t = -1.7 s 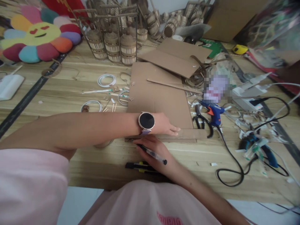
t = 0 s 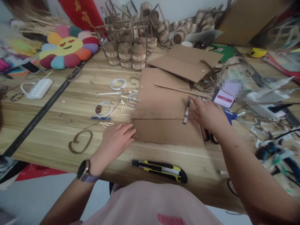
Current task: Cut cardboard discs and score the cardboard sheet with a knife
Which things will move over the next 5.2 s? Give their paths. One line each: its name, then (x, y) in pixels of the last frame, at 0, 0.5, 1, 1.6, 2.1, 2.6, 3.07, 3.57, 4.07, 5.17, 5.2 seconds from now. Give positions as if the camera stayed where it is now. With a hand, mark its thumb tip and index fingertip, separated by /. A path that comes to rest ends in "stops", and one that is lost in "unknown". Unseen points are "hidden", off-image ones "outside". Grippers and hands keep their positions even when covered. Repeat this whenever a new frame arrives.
yellow and black utility knife: (160, 170) (152, 167) (161, 140) (176, 146) (190, 158) (166, 135) (149, 133) (148, 133) (147, 133) (143, 132) (143, 132)
left hand: (131, 136)/(134, 132) (133, 137)/(137, 134) (130, 140)/(136, 133) (129, 140)/(135, 132) (126, 137)/(134, 131) (126, 131)/(131, 124) (137, 117)/(138, 107) (141, 119)/(142, 109) (142, 119)/(142, 109) stops
right hand: (194, 110)/(190, 100) (154, 174)/(152, 165) (161, 142)/(160, 140) (164, 134)/(164, 136) (176, 149)/(170, 141) (164, 139)/(166, 140) (149, 136)/(153, 136) (149, 136)/(152, 136) (150, 136)/(152, 136) (159, 140)/(150, 136) (160, 140)/(150, 136)

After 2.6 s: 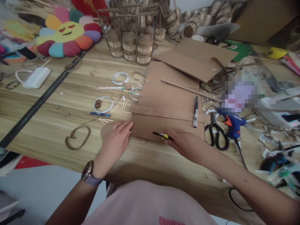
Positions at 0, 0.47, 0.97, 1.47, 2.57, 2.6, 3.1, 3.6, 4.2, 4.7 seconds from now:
yellow and black utility knife: (170, 138) (151, 134) (150, 134) (149, 134) (145, 133) (145, 134) (149, 135) (153, 137) (154, 136) (158, 138)
left hand: (126, 130)/(132, 123) (138, 115)/(141, 105) (142, 118)/(144, 107) (143, 118)/(144, 107) (145, 119)/(144, 107) (145, 119)/(144, 107) (145, 119)/(145, 107) (145, 119)/(144, 107) (149, 117)/(148, 106) (149, 117)/(147, 107)
right hand: (165, 141)/(168, 142) (150, 137)/(154, 136) (150, 137)/(153, 137) (151, 136)/(153, 137) (161, 141)/(151, 137) (161, 142)/(151, 136) unknown

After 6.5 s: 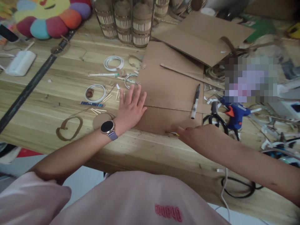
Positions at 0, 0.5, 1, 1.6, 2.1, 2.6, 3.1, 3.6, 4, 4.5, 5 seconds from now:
yellow and black utility knife: (177, 134) (165, 130) (174, 134) (187, 140) (196, 145) (214, 150) (178, 136) (169, 132) (166, 130) (183, 138) (193, 143)
left hand: (145, 107)/(147, 94) (157, 110)/(156, 94) unknown
right hand: (189, 134)/(181, 135) (180, 131)/(172, 133) (190, 135)/(180, 135) (203, 141)/(186, 133) (216, 145)/(203, 145) (218, 151)/(213, 149) (180, 138)/(185, 139) (172, 134)/(176, 135) (181, 132)/(172, 134) (201, 142)/(184, 134) (200, 144)/(199, 143)

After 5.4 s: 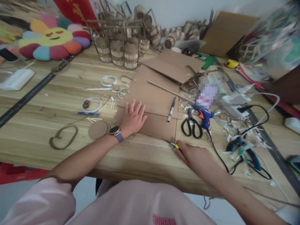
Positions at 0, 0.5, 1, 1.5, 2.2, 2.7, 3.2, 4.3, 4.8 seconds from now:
yellow and black utility knife: (176, 146) (164, 150) (168, 153) (169, 146) (179, 136) (154, 132) (152, 131) (182, 139) (202, 144)
right hand: (176, 149)/(179, 149) (162, 152)/(165, 155) (166, 155)/(169, 158) (168, 148)/(168, 147) (177, 137)/(175, 131) (154, 133)/(156, 132) (157, 130)/(157, 132) (188, 137)/(177, 132) (202, 143)/(202, 143)

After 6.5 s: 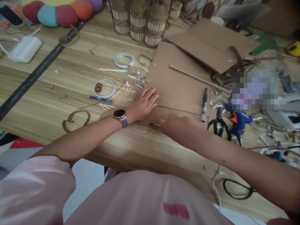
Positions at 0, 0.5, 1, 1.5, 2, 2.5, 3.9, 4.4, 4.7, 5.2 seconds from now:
yellow and black utility knife: (158, 126) (172, 131) (198, 136) (149, 123) (146, 122) (144, 120) (168, 129) (164, 124) (151, 122) (148, 122)
right hand: (173, 128)/(167, 129) (187, 131)/(177, 131) (195, 135)/(193, 135) (151, 124)/(154, 125) (153, 122)/(154, 123) (158, 120)/(154, 123) (181, 130)/(173, 130) (162, 127)/(167, 127) (152, 124)/(156, 123) (154, 123)/(153, 122)

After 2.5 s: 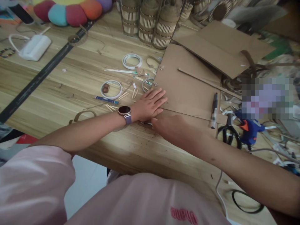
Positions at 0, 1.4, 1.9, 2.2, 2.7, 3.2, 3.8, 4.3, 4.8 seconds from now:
yellow and black utility knife: (151, 124) (175, 134) (171, 129) (158, 126) (155, 126) (159, 128) (204, 134) (211, 116) (211, 116)
left hand: (161, 110)/(167, 99) (161, 109)/(167, 99) (161, 109)/(167, 99) (161, 109)/(167, 99) (160, 109)/(167, 99) (160, 109)/(167, 99) (160, 109)/(167, 98) (183, 91)/(185, 76) unknown
right hand: (165, 124)/(160, 127) (188, 135)/(179, 135) (169, 131)/(174, 131) (158, 128)/(162, 127) (160, 127)/(159, 126) (171, 129)/(166, 131) (201, 136)/(200, 132) (173, 122)/(167, 120) (126, 139)/(117, 155)

